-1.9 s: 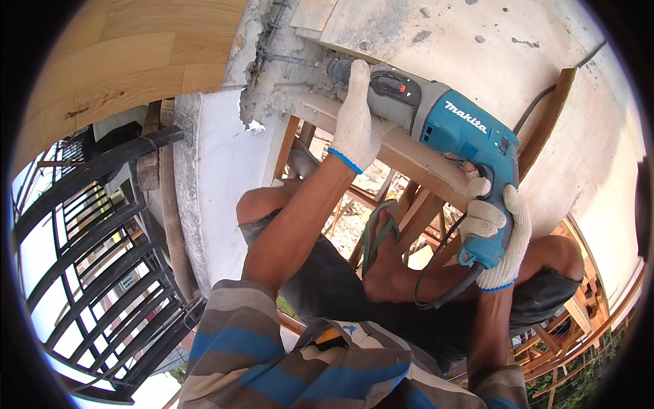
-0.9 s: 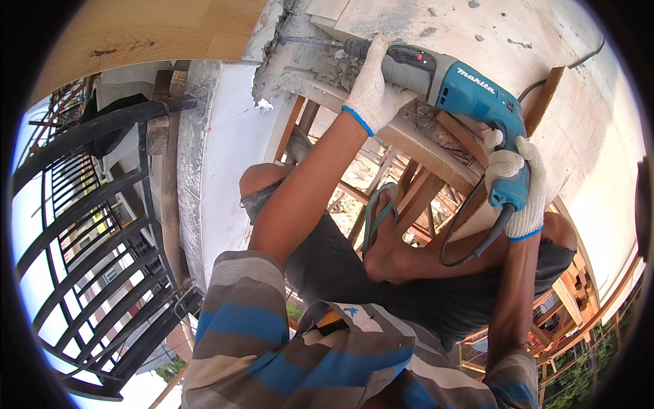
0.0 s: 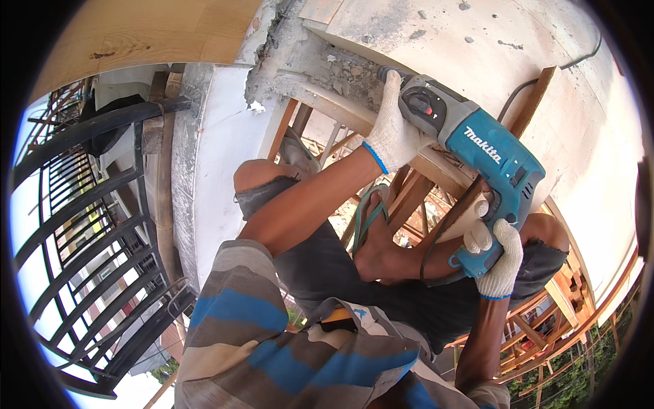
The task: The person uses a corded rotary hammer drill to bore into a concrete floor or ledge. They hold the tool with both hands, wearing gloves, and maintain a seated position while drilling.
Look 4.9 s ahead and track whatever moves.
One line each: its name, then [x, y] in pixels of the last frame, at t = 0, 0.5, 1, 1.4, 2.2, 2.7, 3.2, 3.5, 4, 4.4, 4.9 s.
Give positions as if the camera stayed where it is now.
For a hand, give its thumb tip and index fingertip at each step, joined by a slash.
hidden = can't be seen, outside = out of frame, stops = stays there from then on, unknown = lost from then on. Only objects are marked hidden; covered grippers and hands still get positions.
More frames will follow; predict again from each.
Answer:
teal Makita rotary hammer drill: [465, 131] [418, 139] [416, 130] [411, 132] [429, 125] [398, 166] [294, 181] [279, 186] [310, 185] [300, 181] [277, 192]
left hand: [388, 71]/[430, 81] [335, 76]/[369, 82] [340, 70]/[368, 80] [333, 76]/[365, 86] [375, 73]/[391, 82] [298, 105]/[350, 96] [258, 106]/[297, 91] [257, 102]/[292, 90] [281, 111]/[309, 99] [277, 104]/[297, 92] [268, 106]/[284, 93]
right hand: [505, 220]/[489, 187] [459, 223]/[438, 195] [461, 196]/[434, 176] [447, 188]/[430, 178] [482, 189]/[452, 169] [425, 273]/[423, 251] [344, 307]/[349, 233] [334, 324]/[336, 240] [351, 307]/[350, 236] [345, 303]/[345, 232] [325, 304]/[322, 237]

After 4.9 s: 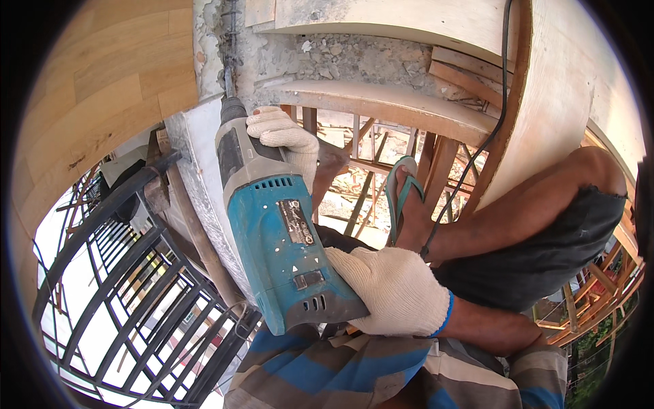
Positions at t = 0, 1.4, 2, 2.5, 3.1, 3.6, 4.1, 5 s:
teal Makita rotary hammer drill: [271, 213] [370, 177] [361, 193] [357, 180] [319, 211] [346, 199] [362, 184] [341, 216]
left hand: [241, 128]/[250, 109] [277, 155]/[312, 137] [269, 181]/[304, 160] [273, 158]/[302, 132] [271, 166]/[295, 144] [246, 166]/[297, 127] [254, 160]/[302, 124] [262, 170]/[302, 145]
right hand: [349, 312]/[329, 246] [439, 299]/[434, 254] [479, 215]/[457, 189] [442, 279]/[429, 248] [378, 310]/[371, 260] [404, 321]/[419, 281] [431, 288]/[439, 266] [388, 316]/[389, 273]

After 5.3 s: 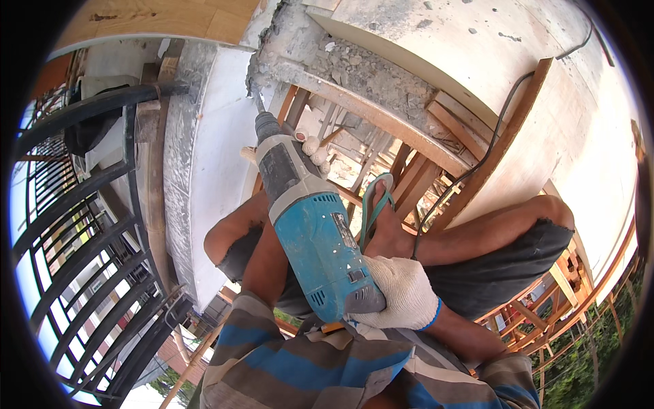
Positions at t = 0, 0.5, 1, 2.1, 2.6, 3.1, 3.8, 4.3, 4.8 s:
teal Makita rotary hammer drill: [309, 223] [353, 213] [403, 198] [427, 200] [376, 215] [428, 215] [443, 132] [400, 150] [419, 185]
left hand: [241, 156]/[297, 140] [274, 137]/[325, 128] [299, 126]/[348, 121] [321, 131]/[356, 128] [285, 143]/[331, 143] [315, 139]/[362, 137] [322, 82]/[374, 84] [290, 99]/[331, 95] [315, 118]/[357, 117]
right hand: [350, 318]/[351, 262] [385, 304]/[389, 259] [435, 294]/[429, 249] [474, 274]/[452, 238] [394, 299]/[397, 269] [483, 291]/[458, 252] [536, 181]/[490, 179] [468, 231]/[442, 209] [467, 255]/[441, 231]

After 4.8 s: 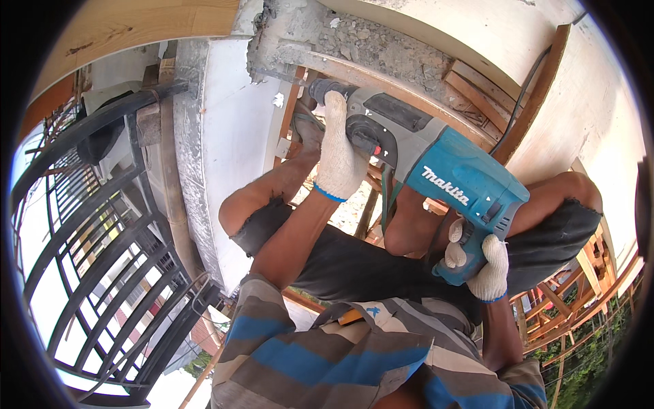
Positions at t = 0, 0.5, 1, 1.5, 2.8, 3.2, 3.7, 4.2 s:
teal Makita rotary hammer drill: [437, 164] [440, 207] [410, 219] [389, 221] [436, 166] [416, 156] [395, 173] [414, 153]
left hand: [321, 96]/[368, 91] [325, 123]/[364, 117] [289, 138]/[338, 127] [270, 139]/[331, 132] [328, 99]/[359, 96] [310, 97]/[344, 90] [278, 109]/[318, 100] [309, 87]/[350, 89]
right hand: [488, 243]/[463, 213] [486, 290]/[471, 241] [435, 311]/[431, 272] [412, 313]/[414, 280] [487, 231]/[460, 205] [469, 236]/[442, 204] [427, 264]/[422, 228] [457, 232]/[435, 212]

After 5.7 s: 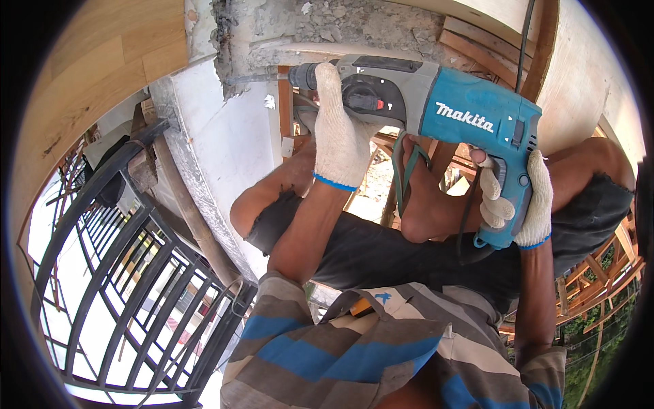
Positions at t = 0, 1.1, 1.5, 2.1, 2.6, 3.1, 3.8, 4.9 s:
teal Makita rotary hammer drill: [445, 105] [392, 125] [456, 113] [418, 89] [347, 142] [441, 111] [429, 101] [347, 142]
left hand: [319, 69]/[355, 66] [261, 86]/[307, 66] [321, 73]/[357, 62] [267, 75]/[318, 56] [239, 111]/[287, 77] [318, 76]/[356, 68] [289, 78]/[334, 64] [226, 110]/[279, 73]
right hand: [539, 145]/[480, 150] [464, 215]/[439, 200] [547, 153]/[492, 158] [519, 141]/[472, 144] [409, 269]/[408, 225] [540, 152]/[494, 158] [533, 149]/[483, 164] [418, 255]/[427, 234]

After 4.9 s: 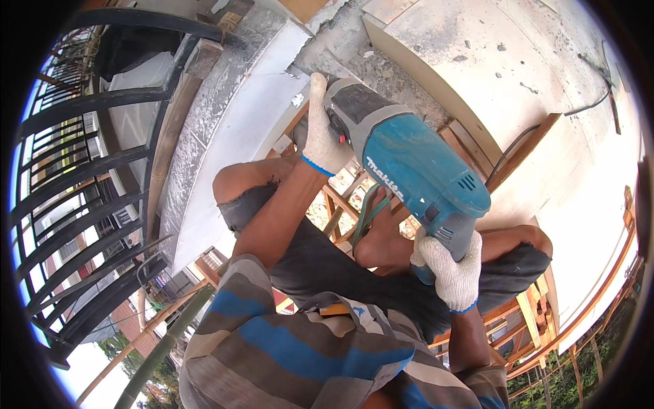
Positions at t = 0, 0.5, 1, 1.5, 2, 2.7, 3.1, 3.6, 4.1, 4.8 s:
teal Makita rotary hammer drill: [399, 151] [402, 182] [437, 199] [446, 186] [448, 182] [437, 182] [438, 180] [439, 180] [437, 177] [434, 177]
left hand: [313, 76]/[360, 85] [322, 97]/[365, 106] [378, 108]/[399, 124] [393, 112]/[399, 132] [390, 108]/[400, 130] [383, 107]/[388, 131] [384, 110]/[388, 132] [384, 111]/[386, 133] [381, 109]/[381, 129] [380, 114]/[401, 125]
right hand: [418, 242]/[420, 234] [407, 258]/[410, 250] [451, 256]/[439, 240] [476, 228]/[448, 228] [474, 223]/[449, 221] [460, 222]/[435, 211] [460, 218]/[431, 207] [463, 214]/[432, 204] stops

